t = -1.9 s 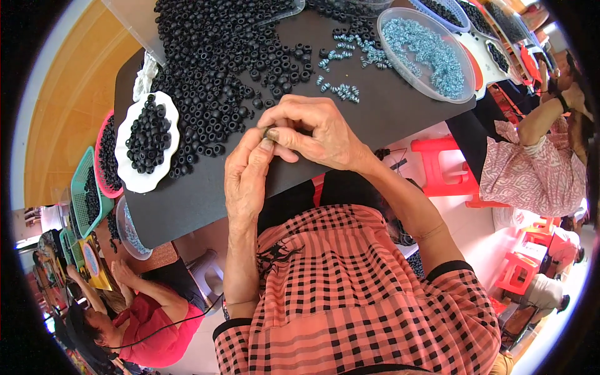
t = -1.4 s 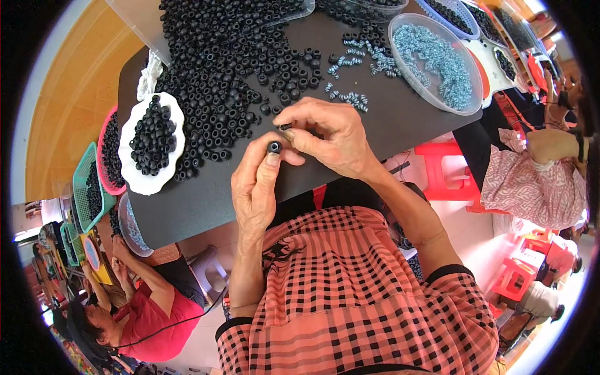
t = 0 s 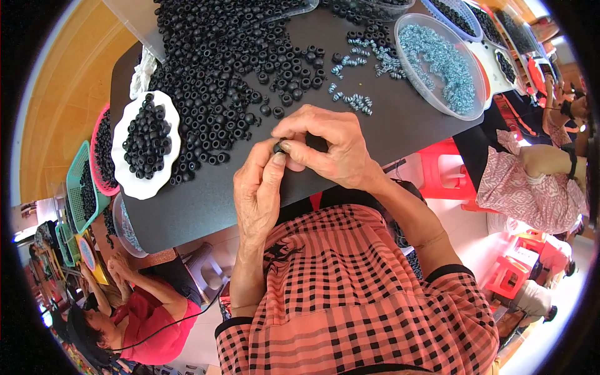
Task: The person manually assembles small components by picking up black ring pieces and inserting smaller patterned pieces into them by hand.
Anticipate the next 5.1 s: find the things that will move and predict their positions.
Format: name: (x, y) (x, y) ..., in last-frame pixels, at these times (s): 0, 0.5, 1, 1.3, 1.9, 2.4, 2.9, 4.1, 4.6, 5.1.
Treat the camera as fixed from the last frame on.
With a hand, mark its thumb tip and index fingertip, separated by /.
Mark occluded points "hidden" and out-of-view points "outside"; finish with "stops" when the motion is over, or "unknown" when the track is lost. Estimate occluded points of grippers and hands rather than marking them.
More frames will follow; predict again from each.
black ring bead: (279, 148) (279, 148) (282, 145) (284, 143) (279, 146) (284, 146) (282, 146) (287, 138) (289, 137) (288, 143)
left hand: (279, 153)/(286, 137) (277, 151)/(283, 137) (276, 152)/(285, 139) (278, 148)/(286, 136) (280, 148)/(284, 137) (283, 150)/(290, 137) (281, 151)/(288, 138) (277, 140)/(294, 131) (274, 139)/(297, 143) (268, 137)/(293, 137)
right hand: (289, 141)/(281, 135) (290, 145)/(279, 134) (286, 153)/(276, 130) (287, 151)/(281, 126) (293, 144)/(281, 133) (295, 140)/(291, 131) (295, 145)/(288, 135) (287, 147)/(284, 124) stops

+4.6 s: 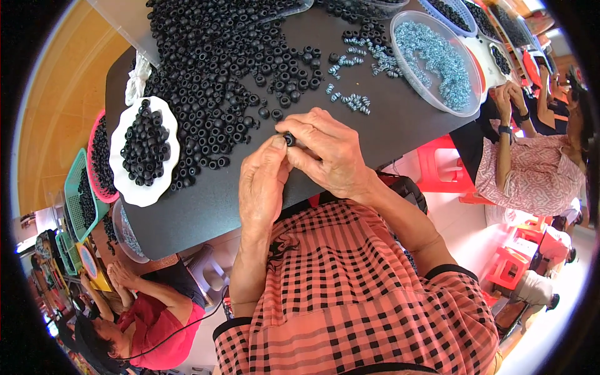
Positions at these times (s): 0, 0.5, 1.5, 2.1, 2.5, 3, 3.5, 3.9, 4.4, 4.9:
black ring bead: (289, 139) (288, 145) (280, 138) (285, 140) (281, 132) (248, 109) outside outside hidden hidden
left hand: (274, 141)/(296, 144) (267, 139)/(293, 138) (277, 144)/(289, 130) (287, 145)/(288, 134) (273, 136)/(291, 126) (244, 113)/(263, 105) outside outside (314, 41)/(326, 48) (264, 149)/(276, 147)
right hand: (290, 147)/(284, 126) (289, 151)/(284, 130) (289, 148)/(280, 123) (297, 139)/(296, 129) (301, 135)/(304, 122) (304, 137)/(301, 128) (297, 143)/(293, 135) (289, 153)/(289, 144) (290, 154)/(291, 148) (293, 79)/(284, 76)

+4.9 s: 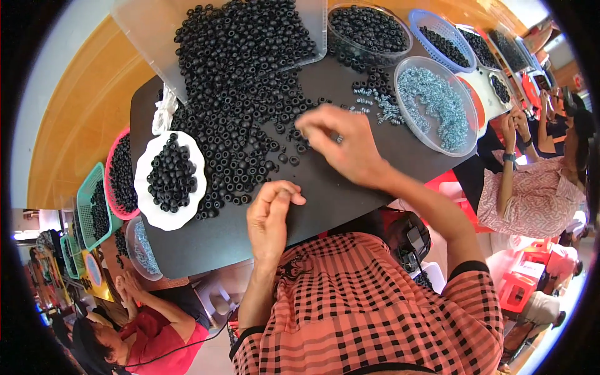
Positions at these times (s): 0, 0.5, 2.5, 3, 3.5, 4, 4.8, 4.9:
left hand: (282, 190)/(292, 189) (297, 199)/(304, 194) (307, 185)/(308, 165) (304, 188)/(306, 173) stops
right hand: (309, 130)/(300, 127) (275, 97)/(277, 91) (318, 182)/(322, 173) (318, 182)/(322, 176) (322, 183)/(324, 178) (315, 183)/(316, 176) (320, 183)/(323, 180) (320, 184)/(323, 181)

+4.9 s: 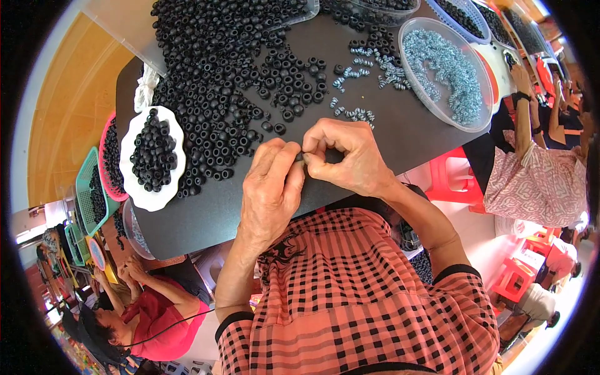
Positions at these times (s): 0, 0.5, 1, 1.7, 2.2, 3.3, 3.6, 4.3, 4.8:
black ring bead: (300, 157) (296, 155) (301, 153) (298, 159) (301, 156) (302, 168) (257, 169) (270, 166) (272, 166)
left hand: (295, 163)/(296, 148) (293, 162)/(292, 144) (295, 160)/(296, 141) (292, 167)/(294, 147) (297, 166)/(297, 144) (299, 177)/(302, 158) (256, 175)/(256, 161) (274, 174)/(273, 164) (274, 174)/(268, 157)
right hand: (311, 156)/(314, 152) (305, 158)/(307, 148) (310, 154)/(310, 146) (310, 159)/(311, 153) (314, 155)/(312, 149) (311, 168)/(315, 160) (317, 163)/(319, 155) (292, 118)/(284, 112) (265, 111)/(255, 103)

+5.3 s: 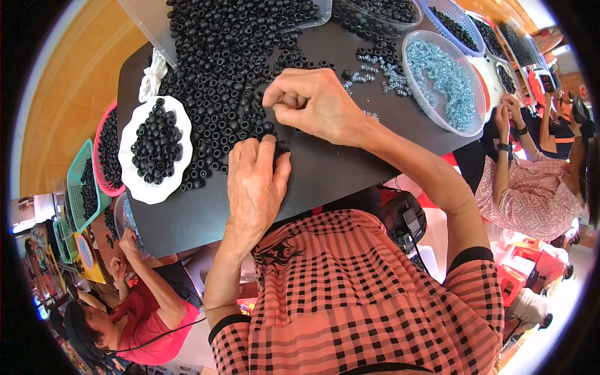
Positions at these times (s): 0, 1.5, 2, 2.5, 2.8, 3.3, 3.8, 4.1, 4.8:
black ring bead: (282, 147) (273, 145) (277, 147) (279, 146) (291, 151) (289, 152) (267, 144) (257, 139) (285, 148)
left hand: (280, 159)/(272, 138) (273, 149)/(272, 137) (274, 150)/(277, 142) (283, 149)/(286, 142) (288, 154)/(292, 147) (287, 151)/(290, 140) (278, 149)/(283, 145) (255, 142)/(265, 133) (284, 150)/(292, 147)
right hand: (281, 108)/(272, 103) (290, 150)/(282, 139) (290, 149)/(286, 140) (295, 148)/(294, 143) (300, 157)/(306, 145) (301, 156)/(300, 146) (319, 147)/(318, 146) (319, 142)/(317, 138) (311, 145)/(304, 134)

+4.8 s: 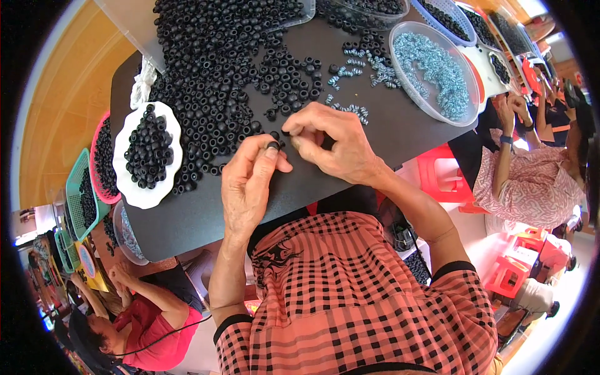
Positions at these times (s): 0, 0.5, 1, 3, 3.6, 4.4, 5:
black ring bead: (273, 146) (285, 157) (288, 146) (290, 147) (289, 153) stops
left hand: (271, 149)/(280, 145) (278, 158)/(292, 158) (276, 156)/(287, 153) (277, 148)/(291, 137) (276, 154)/(292, 140) (281, 153)/(294, 144) (282, 155)/(297, 147)
right hand: (300, 142)/(291, 131) (293, 166)/(282, 153) (294, 152)/(288, 141) (298, 156)/(289, 137) (297, 158)/(288, 140) (320, 153)/(315, 137) (341, 86)/(339, 77)

